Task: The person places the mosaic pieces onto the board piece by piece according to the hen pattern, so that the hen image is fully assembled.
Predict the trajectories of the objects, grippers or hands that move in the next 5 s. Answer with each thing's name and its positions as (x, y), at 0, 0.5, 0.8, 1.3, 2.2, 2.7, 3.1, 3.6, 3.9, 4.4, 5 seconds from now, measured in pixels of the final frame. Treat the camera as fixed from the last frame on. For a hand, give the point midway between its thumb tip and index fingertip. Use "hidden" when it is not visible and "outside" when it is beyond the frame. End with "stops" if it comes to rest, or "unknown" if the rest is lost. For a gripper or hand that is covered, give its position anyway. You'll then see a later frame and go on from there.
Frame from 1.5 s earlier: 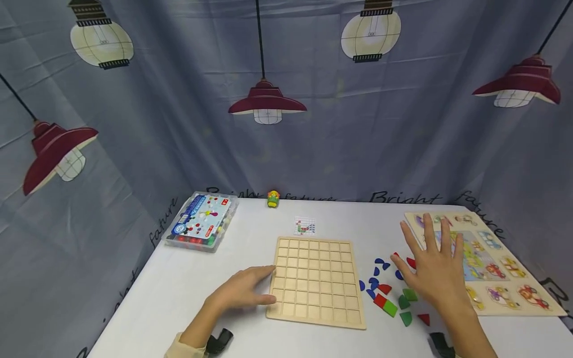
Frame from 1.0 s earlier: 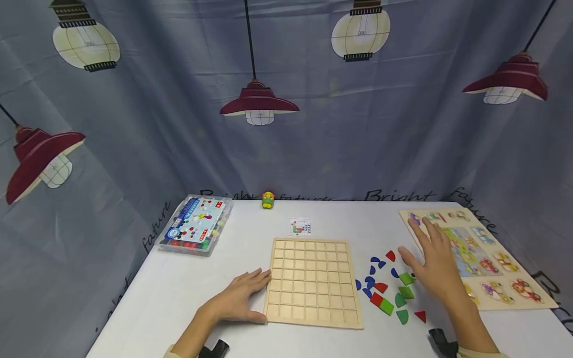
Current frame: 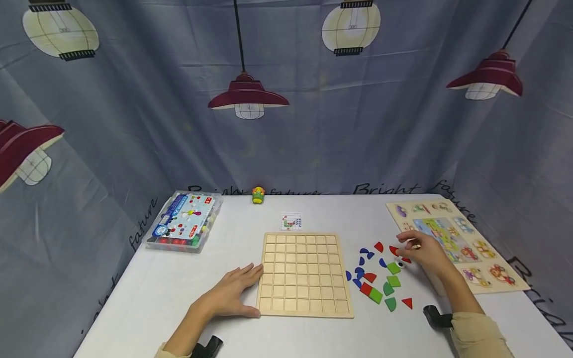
red quarter-circle mosaic piece: (393, 250) (393, 250) hidden hidden (395, 249) (395, 250) (395, 251) (395, 250) (396, 250) (395, 250) (375, 242)
right hand: (403, 245) (393, 246) (384, 246) (384, 248) (395, 251) (398, 253) (398, 254) (398, 253) (401, 253) (399, 253) (381, 244)

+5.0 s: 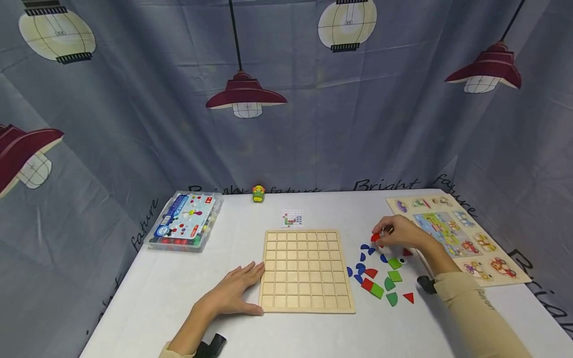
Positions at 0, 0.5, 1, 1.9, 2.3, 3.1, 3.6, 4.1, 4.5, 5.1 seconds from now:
red quarter-circle mosaic piece: (375, 238) (348, 236) (318, 239) (280, 244) stops
right hand: (382, 239) (354, 239) (324, 242) (286, 248) (286, 248) (287, 248) (294, 248) (315, 244) (347, 251) (393, 260)

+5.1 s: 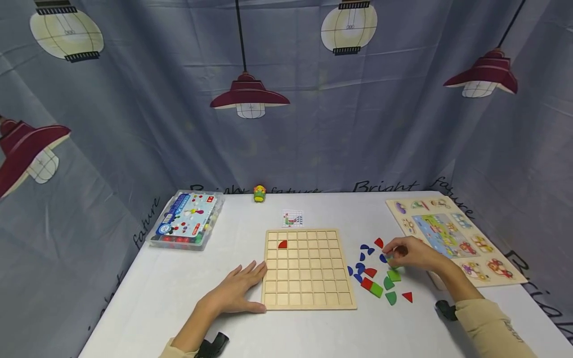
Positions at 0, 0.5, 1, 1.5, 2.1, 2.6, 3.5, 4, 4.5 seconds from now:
white eye mosaic piece: (401, 260) (402, 260) (404, 262) (396, 258) (358, 250) (307, 244) (281, 254) stops
right hand: (392, 260) (405, 262) (406, 266) (400, 262) (362, 252) (312, 247) (286, 258) stops

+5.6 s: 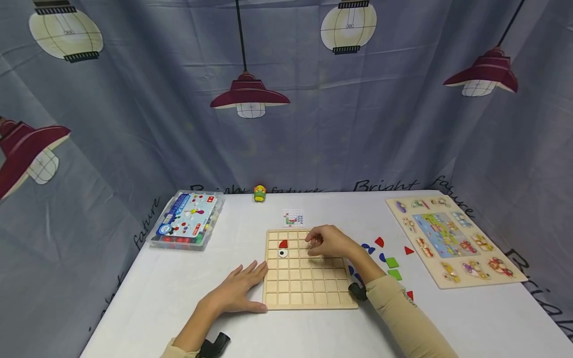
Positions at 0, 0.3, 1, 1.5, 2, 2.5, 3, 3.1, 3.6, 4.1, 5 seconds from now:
red triangle mosaic piece: (408, 251) (408, 251) (408, 249) (407, 247) (409, 248) (407, 249) (398, 247) (395, 247) (375, 245) (355, 245) (312, 250)
right hand: (313, 249) (332, 247) (399, 248) (412, 252) (413, 255) (410, 255) (400, 252) (397, 252) (377, 252) (359, 250) (316, 255)

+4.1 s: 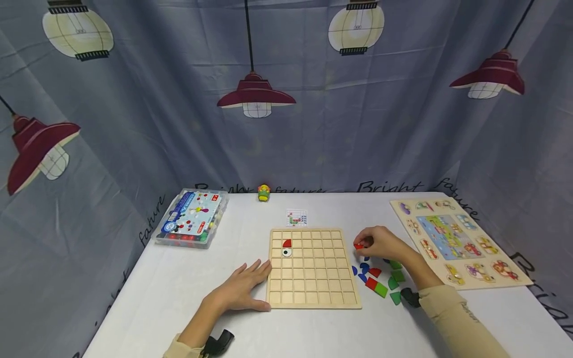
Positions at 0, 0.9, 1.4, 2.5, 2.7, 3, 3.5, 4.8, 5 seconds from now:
red triangle mosaic piece: (359, 246) (316, 249) (294, 249) (275, 253) stops
right hand: (363, 251) (320, 255) (298, 254) (280, 259) (281, 259) (281, 258) (282, 258) (311, 264) (320, 264)

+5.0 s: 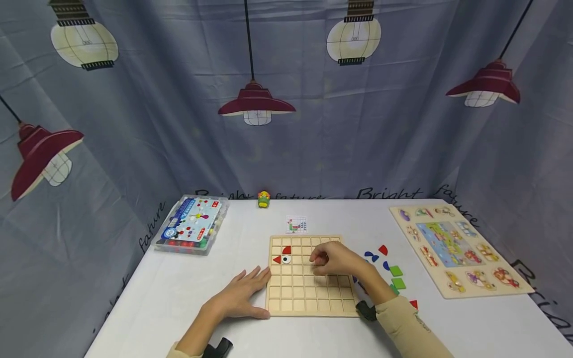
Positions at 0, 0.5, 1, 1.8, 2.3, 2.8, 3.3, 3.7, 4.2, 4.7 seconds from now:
right hand: (319, 270) (350, 265) (378, 269) (400, 274) (401, 277) (401, 274) (397, 271) (397, 270) (397, 274) (398, 275)

